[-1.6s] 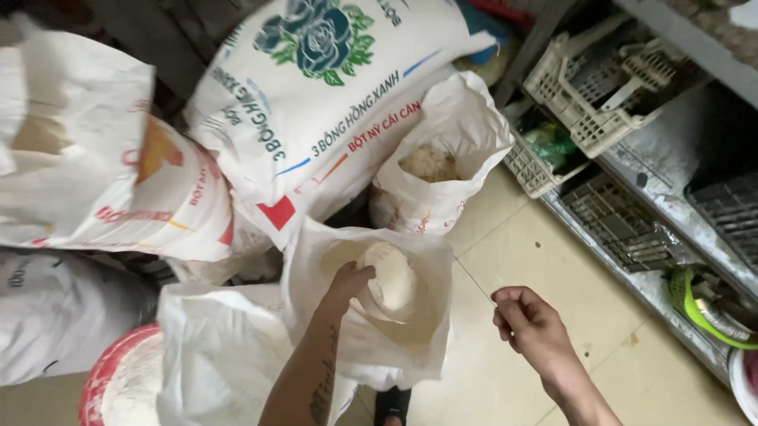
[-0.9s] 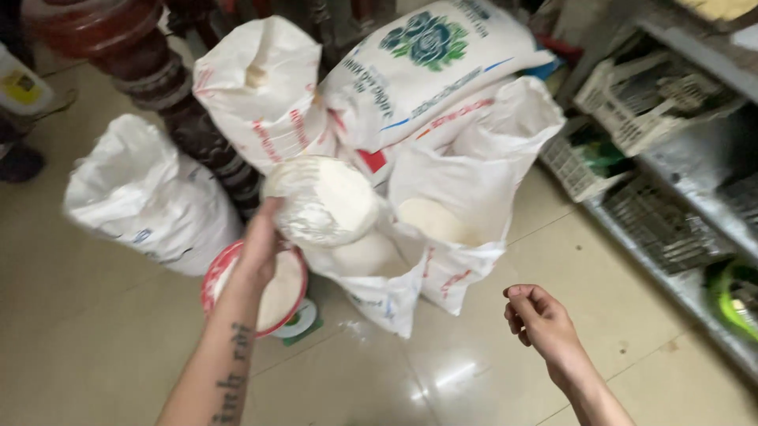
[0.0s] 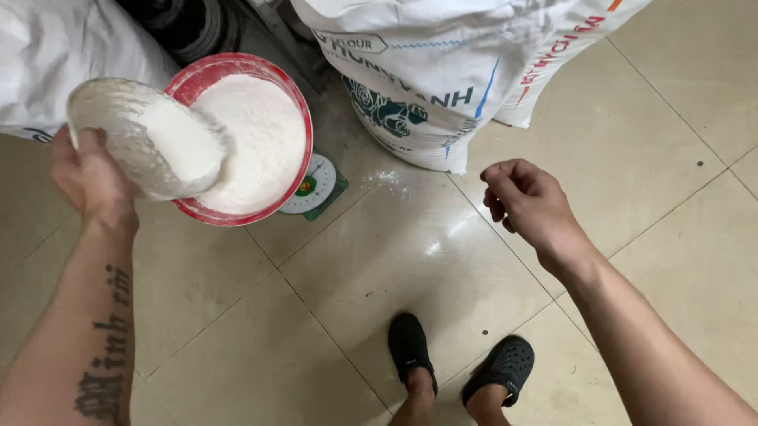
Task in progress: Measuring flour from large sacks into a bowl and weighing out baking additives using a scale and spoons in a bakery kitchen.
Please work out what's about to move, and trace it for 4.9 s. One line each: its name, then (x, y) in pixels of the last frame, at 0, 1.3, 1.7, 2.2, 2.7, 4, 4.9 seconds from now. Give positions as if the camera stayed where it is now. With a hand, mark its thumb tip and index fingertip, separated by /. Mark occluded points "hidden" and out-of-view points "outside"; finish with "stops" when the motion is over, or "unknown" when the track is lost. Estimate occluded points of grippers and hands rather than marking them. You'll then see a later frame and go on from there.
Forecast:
flour-dusted plastic bowl: (148, 138) (100, 157) (19, 75) outside outside hidden hidden
left hand: (89, 133)/(58, 121) (33, 171)/(71, 167) outside outside outside unknown
right hand: (491, 171)/(480, 182) (495, 170)/(484, 183) outside unknown

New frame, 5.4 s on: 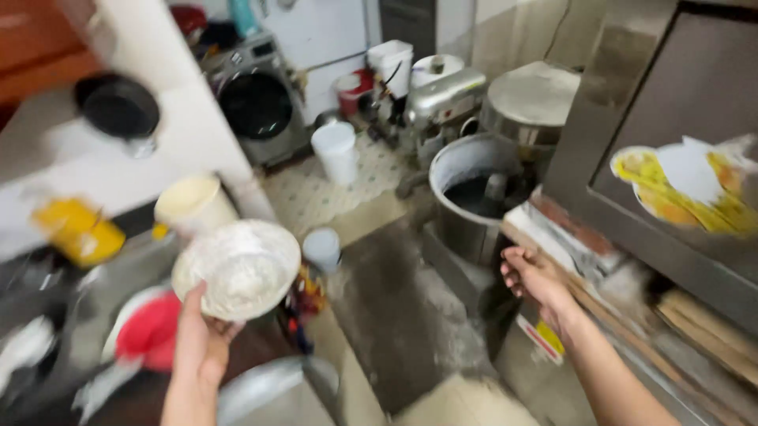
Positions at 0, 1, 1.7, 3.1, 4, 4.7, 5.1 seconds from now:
flour-dusted plastic bowl: (237, 270) (454, 163) (480, 197) (507, 94) (559, 123) stops
left hand: (199, 286)/(214, 281) (457, 149)/(438, 139) (484, 186)/(477, 171) (482, 70)/(487, 84) (467, 161)/(471, 165) (555, 163)/(560, 172) (553, 167)/(556, 178)
right hand: (511, 254)/(504, 256) (514, 180)/(512, 188) (507, 204)/(501, 208) (502, 180)/(496, 182) (466, 185)/(464, 194) (523, 189)/(522, 199) (529, 189)/(538, 197)

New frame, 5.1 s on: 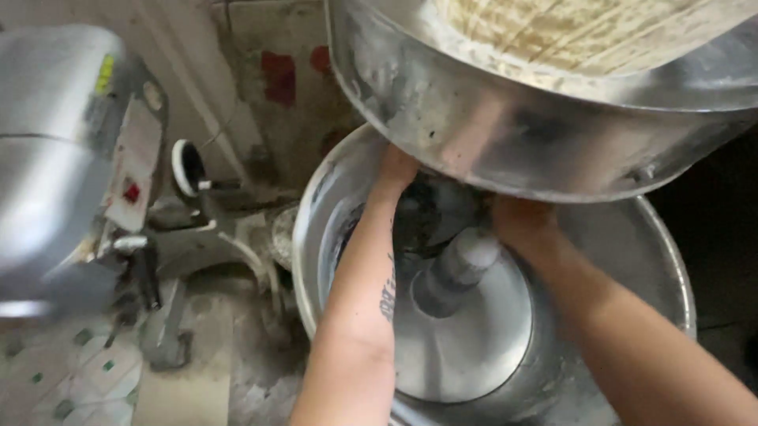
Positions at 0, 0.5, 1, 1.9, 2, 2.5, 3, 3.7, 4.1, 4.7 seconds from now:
flour-dusted plastic bowl: (598, 35) (598, 35) (598, 35) (458, 48) (462, 55) outside hidden hidden hidden hidden
left hand: (419, 137)/(421, 147) (397, 160)/(409, 178) (424, 226)/(415, 231) outside/(323, 10) outside/(366, 22) unknown
right hand: (474, 210)/(491, 207) (458, 230)/(464, 212) (468, 243)/(461, 219) outside/(651, 20) outside/(624, 33) unknown

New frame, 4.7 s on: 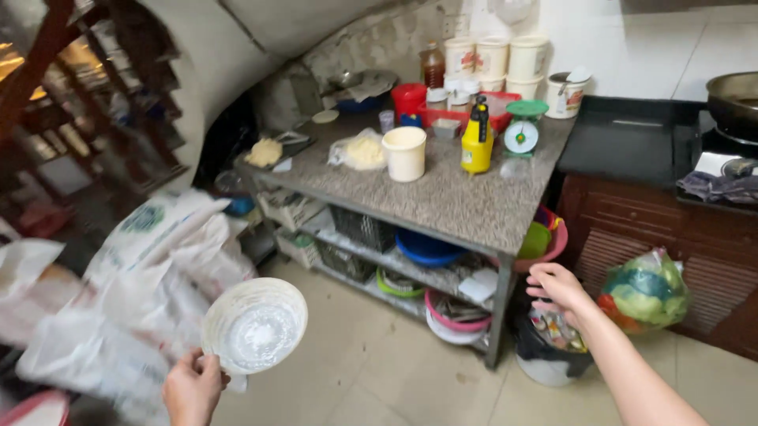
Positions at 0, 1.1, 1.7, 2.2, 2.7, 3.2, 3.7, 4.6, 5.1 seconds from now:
flour-dusted plastic bowl: (253, 325) (336, 141) (385, 111) (430, 118) (453, 137) (460, 132) (441, 124) (408, 119) (441, 127)
open cream plastic tub: (404, 153) (406, 156) (408, 120) stops
yellow pump spray bottle: (476, 140) (476, 140) (476, 140) (484, 144) (602, 132) (615, 137) stops
small green kitchen scale: (522, 129) (522, 129) (522, 129) (522, 129) (522, 129) (522, 129) (527, 127) (468, 160) (449, 180)
left hand: (211, 357)/(207, 359) (314, 145)/(313, 147) (362, 113)/(364, 112) (405, 118)/(406, 118) (429, 137)/(428, 136) (437, 133)/(436, 131) (418, 126)/(416, 127) (384, 128)/(386, 127) (418, 129)/(420, 131)
right hand: (536, 271)/(532, 268) (418, 156)/(421, 162) (448, 109)/(457, 102) (496, 119)/(492, 128) (617, 106)/(614, 111) (625, 108)/(631, 116) (544, 121)/(543, 123) (478, 149)/(485, 146) (461, 159)/(468, 152)

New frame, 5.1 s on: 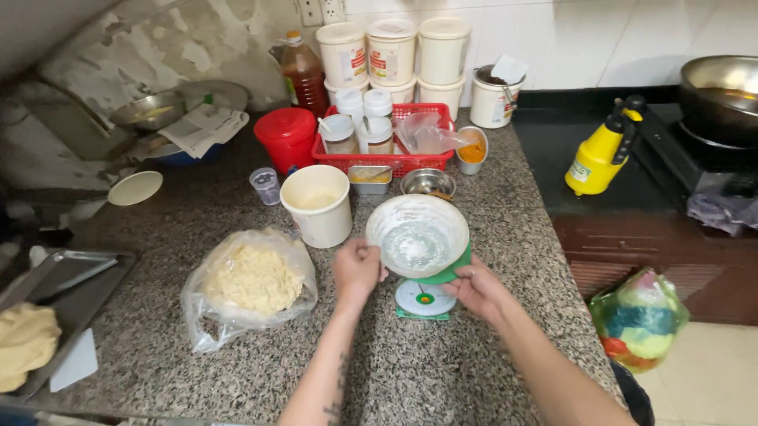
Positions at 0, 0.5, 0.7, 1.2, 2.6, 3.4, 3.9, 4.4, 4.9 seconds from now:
flour-dusted plastic bowl: (417, 235) (440, 229) stops
open cream plastic tub: (316, 205) (316, 205) (316, 205) (316, 205) (320, 201) (264, 199) stops
clear plastic bag of dough: (250, 285) (250, 285) (250, 285) (248, 284) (181, 272) stops
open jar with brownish label: (339, 134) (339, 134) (339, 134) (339, 134) (339, 134) (339, 134) (340, 134) (313, 129) (327, 241)
open white jar with metal spoon: (378, 135) (378, 135) (378, 135) (378, 135) (378, 135) (378, 135) (384, 140) (376, 143) (380, 211)
white plastic spoon: (326, 125) (326, 125) (326, 125) (326, 125) (326, 125) (326, 125) (326, 125) (297, 118) (319, 227)
left hand: (374, 250)/(374, 246) (383, 254)/(374, 249) (386, 297)/(381, 271) (259, 322)/(243, 306) (293, 192)/(290, 191) (304, 132)/(302, 136) (329, 132)/(332, 139) (291, 123)/(292, 129) (300, 224)/(311, 227)
right hand: (455, 271)/(458, 251) (442, 303)/(436, 289) (379, 300)/(369, 297) (333, 271)/(337, 263) (322, 195)/(321, 202) (387, 139)/(397, 145) (393, 144)/(401, 150) (399, 128)/(408, 126) (411, 201)/(401, 185)

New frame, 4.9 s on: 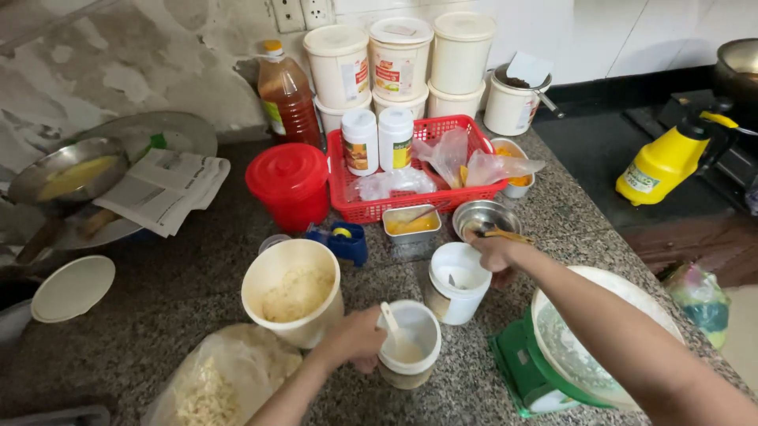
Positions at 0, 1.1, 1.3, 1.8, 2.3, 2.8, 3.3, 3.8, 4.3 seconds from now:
open jar with brownish label: (407, 343) hidden hidden (405, 332) (405, 332) (406, 331) (429, 369) outside outside
white lidded canister with brown label: (360, 142) (371, 144) (370, 146) (348, 150) outside outside stops
white plastic spoon: (394, 328) hidden hidden (400, 312) (400, 312) (401, 311) (418, 359) outside outside
left hand: (375, 334)/(385, 330) (385, 153)/(367, 132) (382, 160)/(367, 132) (364, 150)/(330, 80) outside/(327, 371) (399, 334)/(370, 318) (423, 402)/(411, 393) outside outside
right hand: (496, 264)/(466, 239) (439, 163)/(436, 152) (435, 162)/(433, 156) (444, 171)/(433, 162) (510, 312)/(483, 296) (582, 299)/(557, 285) outside outside outside

